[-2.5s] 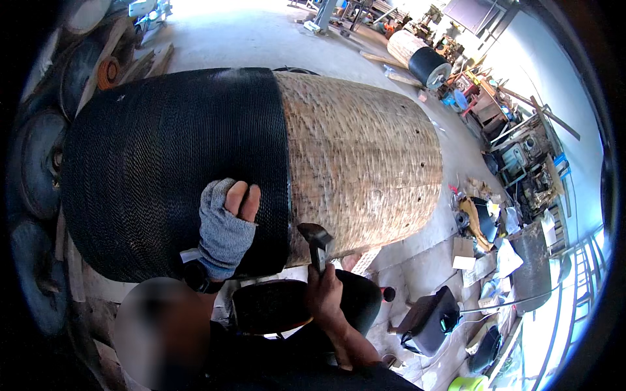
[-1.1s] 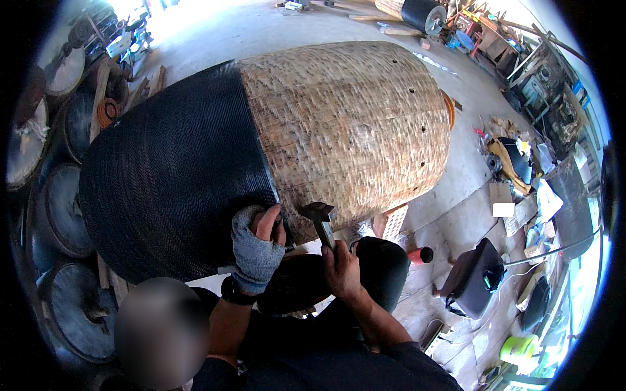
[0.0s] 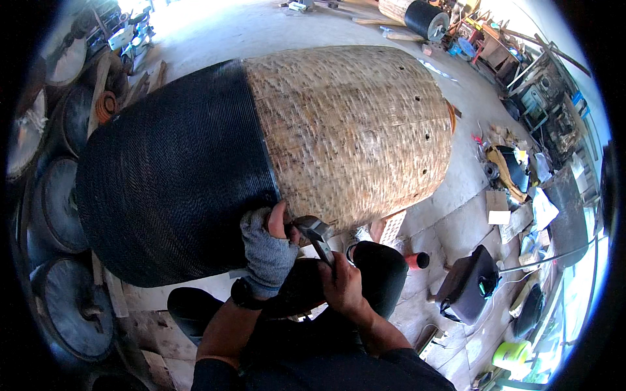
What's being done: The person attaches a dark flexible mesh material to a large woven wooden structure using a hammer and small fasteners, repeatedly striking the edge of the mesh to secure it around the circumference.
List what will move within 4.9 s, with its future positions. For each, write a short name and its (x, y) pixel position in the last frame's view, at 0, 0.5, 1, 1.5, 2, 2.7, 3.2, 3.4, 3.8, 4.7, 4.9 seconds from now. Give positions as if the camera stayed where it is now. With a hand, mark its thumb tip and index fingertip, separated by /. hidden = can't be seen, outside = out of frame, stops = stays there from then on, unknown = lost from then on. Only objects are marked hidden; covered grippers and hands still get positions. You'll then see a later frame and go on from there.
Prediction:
metal claw hammer: (319, 241) (316, 244) (318, 247) (321, 249) (318, 250) (330, 247) (367, 281) (323, 239) (329, 251) (356, 269) (330, 252)
left hand: (292, 233)/(280, 203) (285, 236)/(280, 208) (295, 236)/(281, 203) (294, 236)/(278, 201) (293, 237)/(270, 219) (297, 232)/(274, 211) (298, 236)/(274, 213) (298, 234)/(274, 211) (297, 234)/(274, 212) (284, 238)/(271, 221) (281, 243)/(270, 225)
right hand: (323, 265)/(328, 261) (320, 266)/(326, 261) (321, 268)/(327, 262) (323, 270)/(331, 260) (322, 273)/(328, 265) (331, 266)/(335, 265) (333, 278)/(336, 270) (327, 264)/(333, 258) (326, 273)/(332, 263) stops

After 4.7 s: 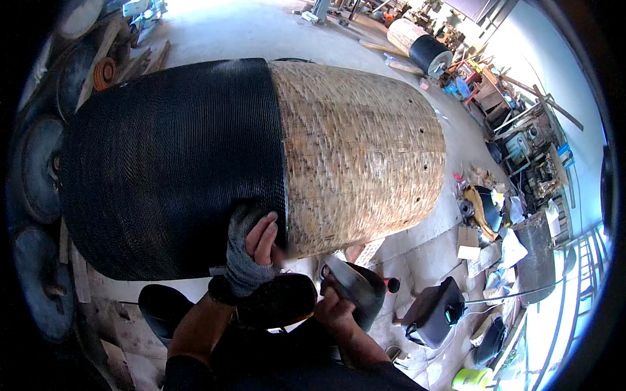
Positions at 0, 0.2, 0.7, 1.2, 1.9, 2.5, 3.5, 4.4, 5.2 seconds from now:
metal claw hammer: (343, 283) (318, 264) (331, 271) (315, 255) (326, 238) (323, 251) (317, 279) (318, 280) (310, 273)
large wooden drum half wrapped in black mesh: (264, 164) (264, 164) (264, 164) (264, 164) (264, 164) (265, 181) (268, 192) stops
left hand: (280, 244)/(273, 225) (276, 248)/(270, 228) (271, 245)/(271, 225) (273, 241)/(273, 222) (271, 242)/(271, 222) (260, 234)/(269, 207) (281, 321)/(280, 316) (288, 281)/(292, 275) (288, 268)/(289, 245)
right hand: (316, 282)/(325, 277) (311, 282)/(320, 275) (313, 282)/(320, 275) (310, 275)/(319, 269) (314, 254)/(322, 246) (319, 273)/(327, 273) (317, 300)/(320, 301) (316, 302)/(319, 305) (311, 300)/(316, 292)

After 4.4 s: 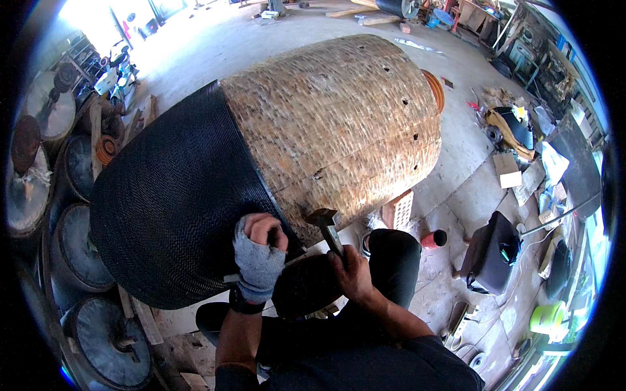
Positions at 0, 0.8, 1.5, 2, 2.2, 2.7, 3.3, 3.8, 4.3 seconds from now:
metal claw hammer: (328, 231) (312, 223) (310, 221) (315, 219) (315, 221) (328, 226) (350, 234) (321, 221) (346, 228)
left hand: (280, 233)/(276, 223) (280, 221)/(265, 192) (285, 217)/(259, 187) (309, 264)/(298, 242) (327, 282)/(322, 273) (329, 288)/(327, 281) (328, 285)/(322, 279) (310, 269)/(306, 260) (240, 220)/(235, 205)
right hand: (331, 256)/(339, 259) (321, 253)/(327, 244) (324, 255)/(325, 240) (335, 249)/(335, 238) (323, 245)/(329, 239) (331, 251)/(332, 248) (327, 250)/(332, 247) (330, 244)/(336, 242) (335, 251)/(339, 243)

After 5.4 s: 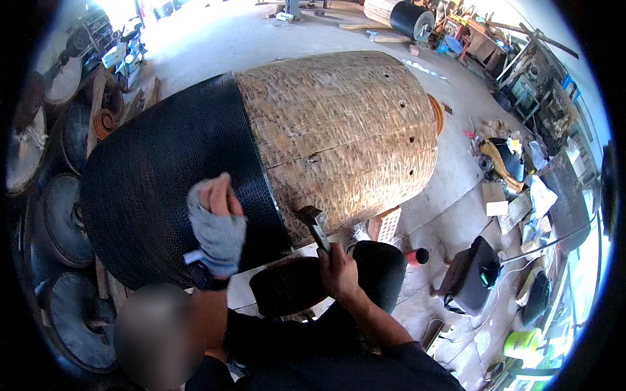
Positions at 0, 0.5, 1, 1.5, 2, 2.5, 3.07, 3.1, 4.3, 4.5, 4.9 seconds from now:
metal claw hammer: (316, 229) (315, 230) (310, 229) (322, 234) (310, 230) (323, 233) (344, 252) (321, 234) (323, 229) (346, 244) (315, 228)
left hand: (235, 197)/(228, 176) (277, 228)/(269, 197) (285, 222)/(268, 188) (289, 237)/(267, 206) (313, 292)/(308, 283) (313, 292)/(313, 282) (236, 207)/(232, 194) (236, 206)/(230, 191) (235, 198)/(231, 185) (235, 196)/(231, 184) (231, 192)/(226, 180)

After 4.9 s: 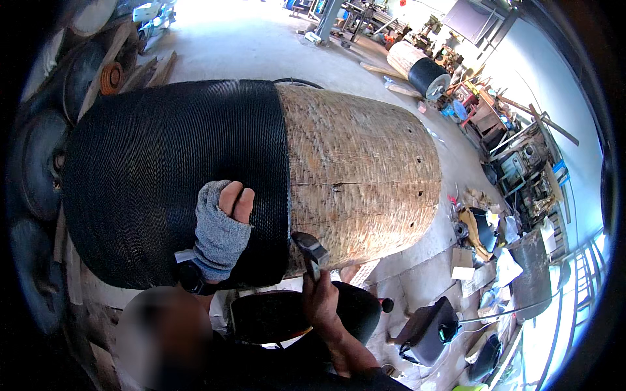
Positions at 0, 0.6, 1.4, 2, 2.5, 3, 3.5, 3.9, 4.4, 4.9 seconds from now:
metal claw hammer: (311, 257) (310, 270) (311, 277) (308, 277) (308, 280) (331, 295) (326, 286) (317, 278) (316, 278) (336, 300)
large wooden drum half wrapped in black mesh: (264, 182) (268, 191) (268, 197) stops
left hand: (248, 201)/(250, 188) (241, 199)/(247, 187) (289, 271)/(288, 244) (294, 268)/(291, 243) (291, 310)/(291, 293) (291, 325)/(288, 319) (292, 322)/(288, 319) (296, 322)/(294, 313) (266, 278)/(268, 269) (247, 239)/(252, 228)
right hand: (307, 282)/(317, 276) (313, 291)/(318, 290) (312, 301)/(316, 299) (309, 301)/(317, 298) (313, 302)/(318, 299) (319, 309)/(321, 306) (319, 302)/(323, 299) (316, 300)/(320, 300) (314, 301)/(319, 300) (318, 307)/(322, 303)

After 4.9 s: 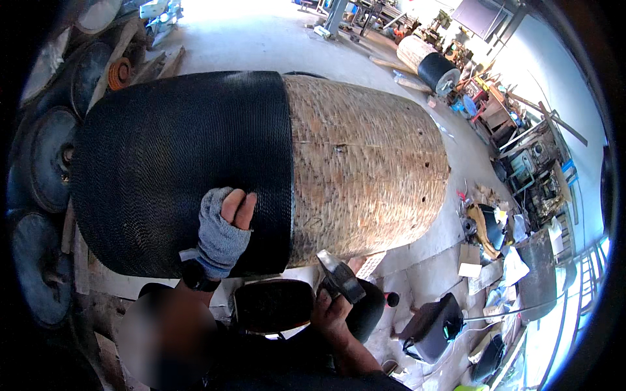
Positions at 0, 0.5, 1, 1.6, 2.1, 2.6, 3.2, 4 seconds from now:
metal claw hammer: (337, 279) (321, 255) (319, 264) (314, 272) stops
large wooden drum half wrapped in black mesh: (270, 172) (272, 175) (276, 189) (274, 196) stops
left hand: (247, 209)/(253, 195) (243, 198)/(250, 181) (245, 207)/(256, 188) (280, 262)/(283, 244) (285, 266)/(289, 240) (292, 267)/(292, 235) (295, 265)/(290, 235) (297, 324)/(300, 313)
right hand: (319, 284)/(324, 281) (315, 279)/(321, 272) (318, 288)/(324, 287) (314, 295)/(321, 294) (312, 294)/(317, 291) (312, 296)/(318, 292) stops

